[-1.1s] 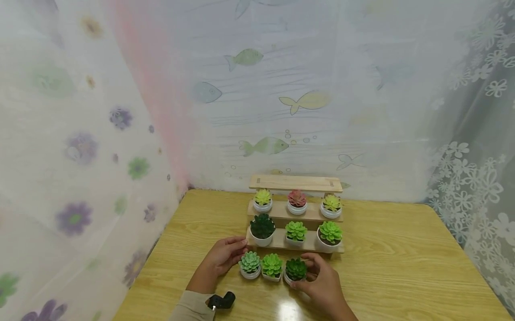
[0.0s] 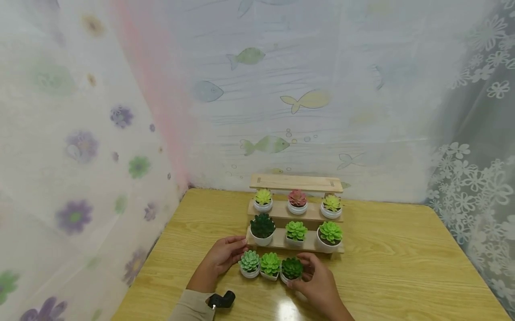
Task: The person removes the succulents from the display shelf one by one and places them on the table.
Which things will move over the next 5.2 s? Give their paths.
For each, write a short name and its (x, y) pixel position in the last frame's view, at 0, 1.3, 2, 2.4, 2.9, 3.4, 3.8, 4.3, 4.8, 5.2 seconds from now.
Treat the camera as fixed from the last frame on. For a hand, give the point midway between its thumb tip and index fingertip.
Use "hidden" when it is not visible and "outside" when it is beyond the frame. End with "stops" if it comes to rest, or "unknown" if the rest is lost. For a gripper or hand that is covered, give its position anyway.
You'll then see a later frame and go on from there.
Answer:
right hand: (288, 268) (293, 257) (311, 227) (323, 209) (330, 199) (326, 201) (325, 203) (326, 204) stops

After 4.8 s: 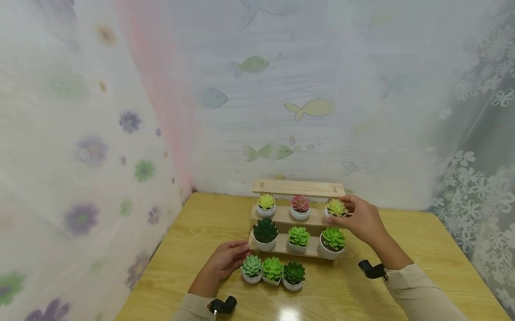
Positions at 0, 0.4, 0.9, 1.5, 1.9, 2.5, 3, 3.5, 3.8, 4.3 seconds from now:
pink-tipped yellow succulent in white pot: (336, 210) (337, 211) (330, 224) (324, 241) (322, 253) (319, 269) (318, 275) stops
right hand: (331, 208) (332, 210) (326, 225) (320, 244) (317, 255) (314, 271) (313, 278) stops

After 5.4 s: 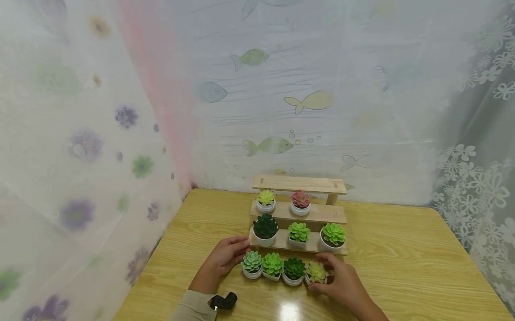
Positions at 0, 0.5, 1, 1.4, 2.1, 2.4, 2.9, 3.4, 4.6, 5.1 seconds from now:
red succulent in white pot: (300, 202) (300, 202) (300, 202) (300, 202) (300, 202) (300, 201) (301, 202) (301, 202) (305, 208) (311, 220)
right hand: (309, 271) (309, 267) (310, 258) (308, 236) (301, 204) (297, 198) (295, 204) (295, 207) (299, 214) (304, 224)

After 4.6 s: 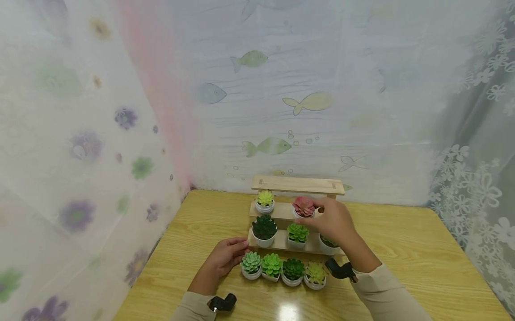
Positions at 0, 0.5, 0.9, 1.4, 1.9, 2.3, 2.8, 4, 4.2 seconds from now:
red succulent in white pot: (303, 209) (309, 220) (318, 232) (326, 244) (336, 259) (342, 268) (341, 273) stops
right hand: (298, 215) (303, 224) (312, 235) (320, 246) (331, 261) (337, 268) (338, 276) (335, 274) (334, 272)

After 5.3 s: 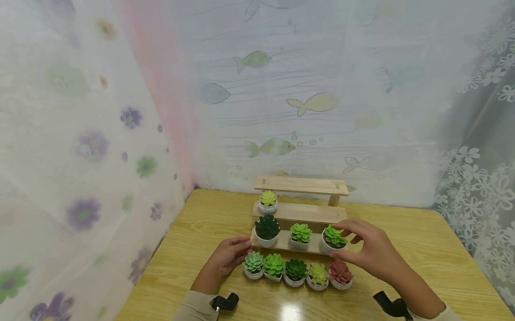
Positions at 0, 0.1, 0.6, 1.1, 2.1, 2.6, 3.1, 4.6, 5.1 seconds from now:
yellow-green succulent in white pot: (268, 202) (268, 202) (268, 202) (268, 202) (268, 201) (269, 200) (276, 199) (265, 263) (261, 283)
right hand: (329, 240) (324, 236) (294, 211) (275, 203) (264, 206) (266, 202) (274, 199) (262, 265) (258, 284)

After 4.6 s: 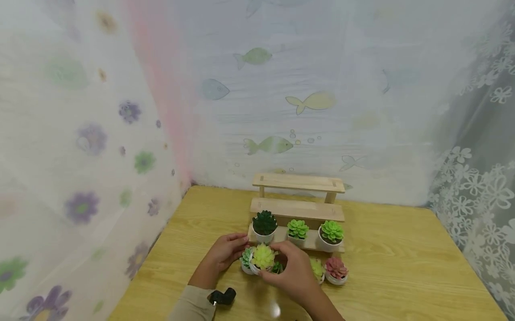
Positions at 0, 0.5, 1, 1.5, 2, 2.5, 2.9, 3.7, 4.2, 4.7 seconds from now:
yellow-green succulent in white pot: (262, 259) (258, 279) (257, 287) (256, 289) (259, 284) stops
right hand: (260, 261) (256, 279) (255, 287) (256, 289) (262, 287) (267, 285) (272, 275) (299, 239) (318, 229) (326, 230)

